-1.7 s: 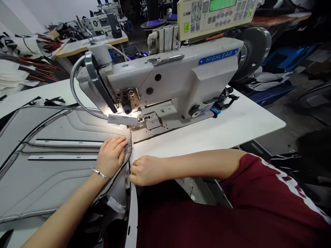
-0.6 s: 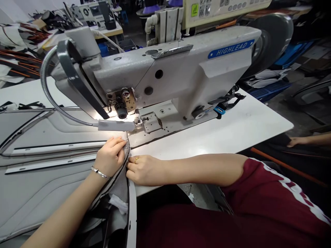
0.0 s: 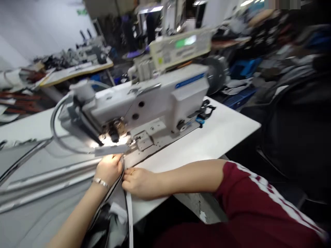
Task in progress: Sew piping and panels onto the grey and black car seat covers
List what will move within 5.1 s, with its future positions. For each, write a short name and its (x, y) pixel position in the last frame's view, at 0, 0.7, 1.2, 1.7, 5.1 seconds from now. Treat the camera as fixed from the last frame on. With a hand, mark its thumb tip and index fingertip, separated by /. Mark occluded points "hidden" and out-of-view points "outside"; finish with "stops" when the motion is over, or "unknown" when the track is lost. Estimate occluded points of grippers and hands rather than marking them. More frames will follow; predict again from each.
grey car seat cover with black trim: (44, 193) (36, 203) (29, 212) (34, 211) (68, 173)
long white plastic edging strip: (129, 210) (134, 233) outside outside (131, 209)

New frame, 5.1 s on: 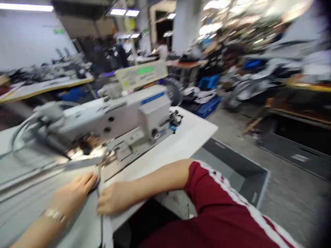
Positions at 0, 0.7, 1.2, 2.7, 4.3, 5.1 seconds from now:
grey car seat cover with black trim: (34, 196) outside outside outside outside outside
long white plastic edging strip: (107, 224) (107, 242) (107, 235) (112, 246) (113, 234) outside
left hand: (84, 186)/(98, 180) (86, 186)/(94, 183) (89, 180)/(94, 179) (84, 189)/(95, 181) (77, 219)/(88, 193) (95, 201)/(97, 184)
right hand: (102, 212)/(106, 213) (104, 206)/(110, 208) (103, 203)/(108, 206) (105, 202)/(108, 205) outside (108, 231)/(109, 227)

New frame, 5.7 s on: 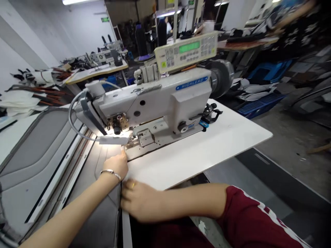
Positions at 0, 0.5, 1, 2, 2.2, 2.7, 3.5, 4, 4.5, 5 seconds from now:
grey car seat cover with black trim: (59, 183) (64, 171) (57, 217) (64, 198) (68, 190) (65, 188) (72, 178) (75, 169) (75, 167) (74, 162)
long white plastic edging strip: (126, 217) (127, 215) (129, 214) (128, 191) (128, 181) (128, 175) (128, 168) hidden hidden hidden
left hand: (120, 163)/(123, 154) (117, 162)/(121, 156) (119, 174)/(123, 164) (122, 158)/(124, 155) (122, 154)/(123, 153) (120, 155)/(120, 155) (120, 162)/(123, 158) (122, 153)/(124, 154) (120, 161)/(121, 161) (121, 153)/(121, 158)

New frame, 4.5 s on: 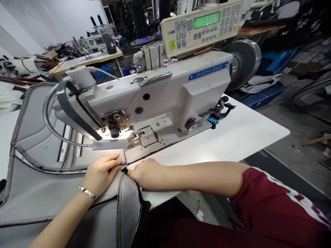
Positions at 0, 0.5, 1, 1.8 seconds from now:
left hand: (120, 165)/(121, 163) (120, 155)/(121, 159) (124, 183)/(127, 168) (121, 180)/(124, 165)
right hand: (136, 177)/(129, 172) (128, 172)/(125, 166) (131, 177)/(131, 177) (130, 177)/(129, 174)

